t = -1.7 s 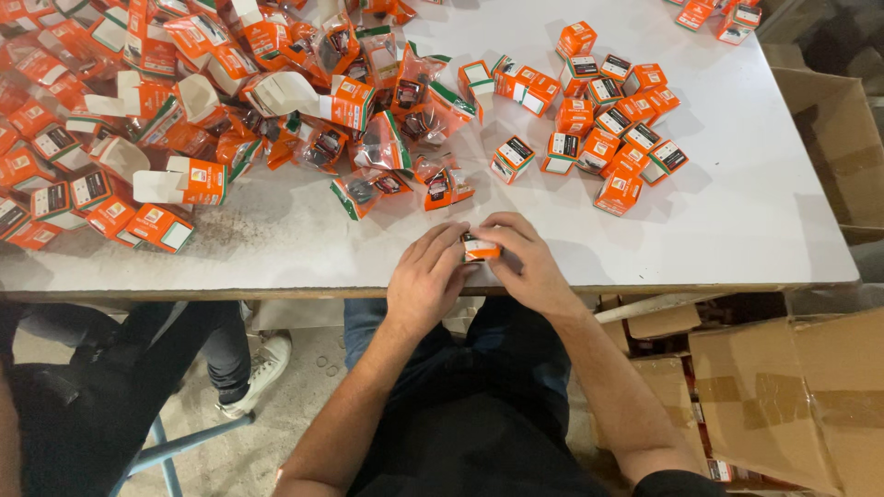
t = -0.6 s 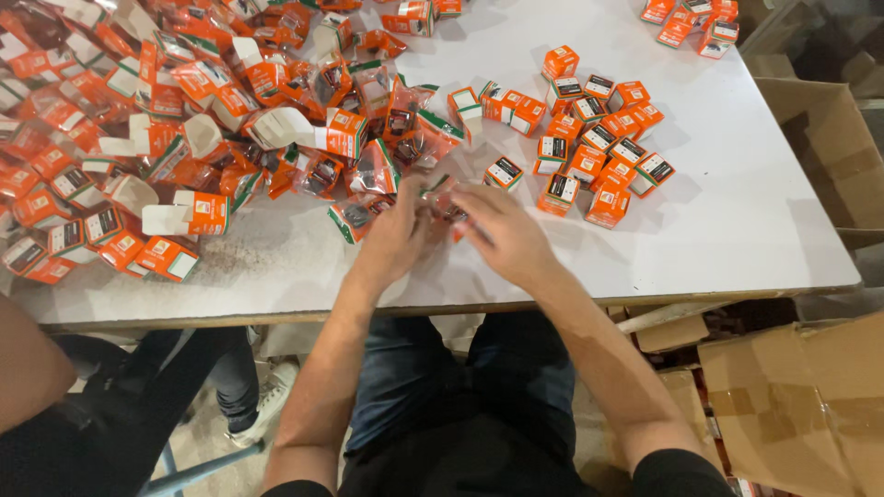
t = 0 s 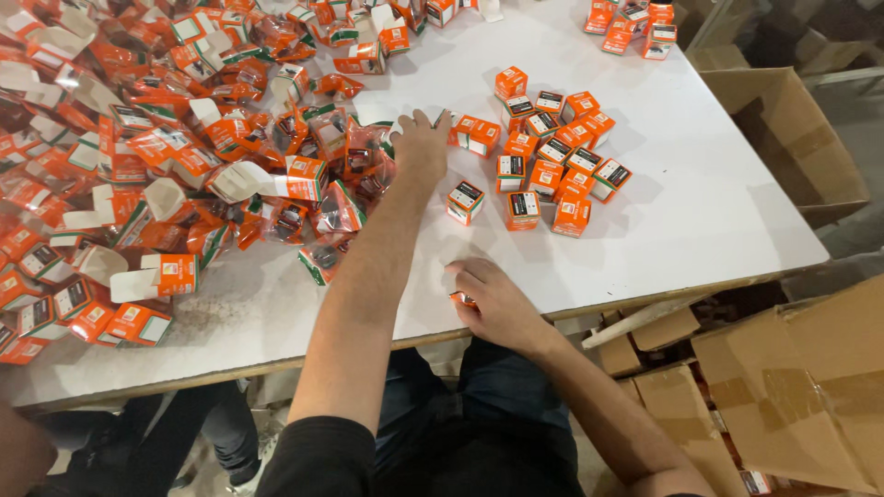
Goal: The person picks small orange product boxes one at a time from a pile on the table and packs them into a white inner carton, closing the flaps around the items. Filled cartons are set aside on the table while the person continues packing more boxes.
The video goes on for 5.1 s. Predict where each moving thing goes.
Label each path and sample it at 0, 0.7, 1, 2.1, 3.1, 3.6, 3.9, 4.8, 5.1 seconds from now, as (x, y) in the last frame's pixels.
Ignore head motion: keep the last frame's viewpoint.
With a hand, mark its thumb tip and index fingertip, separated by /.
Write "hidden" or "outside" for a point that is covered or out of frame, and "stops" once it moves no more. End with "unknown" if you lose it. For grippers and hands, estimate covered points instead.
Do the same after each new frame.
small orange box with white flaps: (430, 133) (414, 292) (425, 303) (433, 296) (425, 295) (432, 290) (432, 289) (433, 290) (435, 301)
clear and orange bagged part: (460, 294) (425, 315) (429, 314) (444, 310) (421, 302) (417, 301) (428, 301) hidden hidden
left hand: (442, 137)/(451, 98) (412, 281)/(403, 266) (410, 303)/(398, 298) (427, 327)/(408, 296) (424, 329)/(412, 291) (423, 320)/(410, 291) (427, 319)/(420, 296) (415, 322)/(422, 303) (418, 321)/(400, 301)
right hand: (458, 299)/(452, 283) (421, 327)/(412, 293) (438, 316)/(422, 304) (443, 321)/(437, 282) (425, 314)/(426, 292) (432, 313)/(426, 284) (434, 311)/(437, 279) (436, 298)/(439, 274) (436, 324)/(421, 296)

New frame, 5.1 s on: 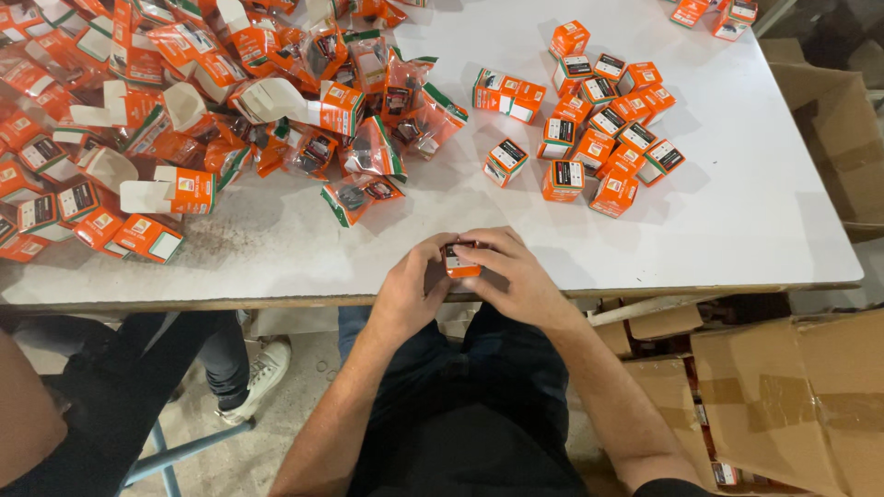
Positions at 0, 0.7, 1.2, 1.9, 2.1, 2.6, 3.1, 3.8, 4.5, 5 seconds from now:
small orange box with white flaps: (463, 261) (466, 250) (506, 200) (554, 139) stops
small orange box with black label: (506, 162) (506, 162) (522, 124) stops
small orange box with white flaps: (492, 91) (492, 91) (492, 91) (503, 81) (495, 142) (420, 267) (462, 248) (455, 257) (447, 258) (458, 239)
small orange product box: (524, 99) (524, 99) (524, 99) (527, 81) (528, 146) (475, 193) stops
clear and orange bagged part: (432, 120) (432, 120) (458, 124) (515, 218) (532, 244) (511, 247) (502, 257) (496, 277) (447, 264) hidden
left hand: (449, 278)/(437, 255) (455, 278)/(458, 257) (450, 137)/(455, 100) (505, 84)/(528, 36) (489, 166)/(509, 106) (413, 282)/(412, 243) (448, 277)/(434, 270) (459, 278)/(449, 232) (448, 286)/(439, 246) (447, 281)/(446, 253)
right hand: (470, 285)/(460, 253) (479, 272)/(469, 255) (508, 174)/(520, 140) (486, 258)/(474, 240) (503, 236)/(527, 204) (487, 231)/(498, 183) (488, 241)/(491, 224) (496, 289)/(502, 250) (457, 255)/(459, 243) (457, 269)/(458, 241)

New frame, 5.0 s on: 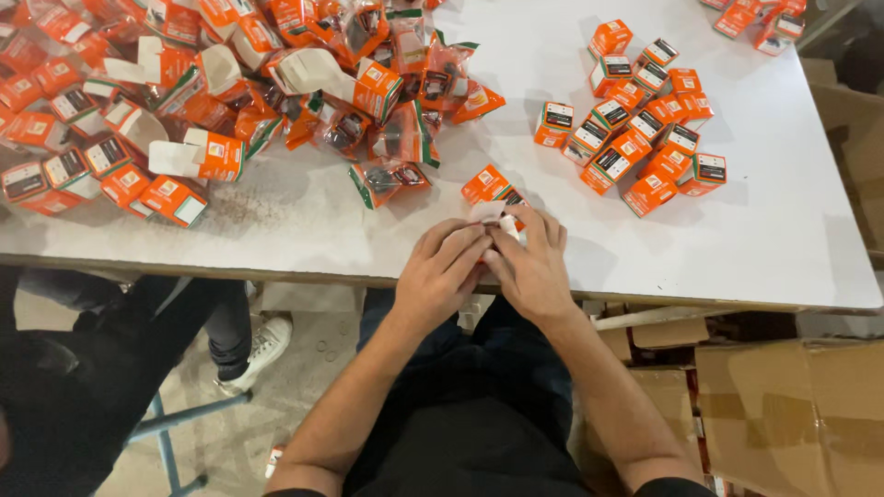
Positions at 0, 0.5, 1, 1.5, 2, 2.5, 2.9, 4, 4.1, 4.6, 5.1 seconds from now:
small orange box with white flaps: (492, 228) (492, 232) (493, 241) (488, 238) (573, 148) stops
small orange box with white flaps: (308, 72) (308, 72) (308, 72) (308, 72) (304, 69) (414, 194) (485, 240) (493, 227) stops
clear and orange bagged part: (389, 181) (389, 181) (389, 181) (389, 181) (386, 181) (479, 241) (528, 236) (553, 259) (576, 252) (498, 236) (500, 229)
left hand: (478, 268)/(483, 240) (484, 262)/(488, 244) (481, 264)/(482, 232) (479, 264)/(486, 248) (297, 93)/(309, 63) (439, 215)/(421, 179) (498, 267)/(484, 228) (495, 247)/(496, 205) (496, 250)/(499, 204) (492, 258)/(496, 219) (495, 259)/(496, 219)
right hand: (487, 258)/(491, 229) (501, 246)/(508, 225) (498, 259)/(496, 232) (495, 262)/(492, 240) (413, 205)/(407, 180) (485, 264)/(484, 249) (525, 221)/(528, 214) (554, 251)/(562, 225) (566, 244)/(581, 223) (509, 240)/(513, 230) (514, 235)/(516, 214)

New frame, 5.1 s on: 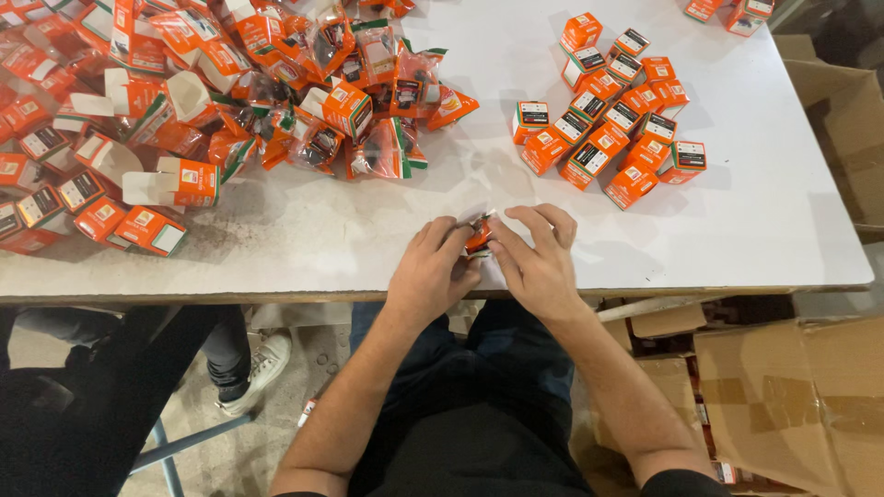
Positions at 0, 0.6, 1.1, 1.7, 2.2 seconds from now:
right hand: (491, 243)/(491, 221) (487, 252)/(498, 217) (480, 258)/(480, 215) (486, 259)/(476, 229) (477, 267)/(470, 234)

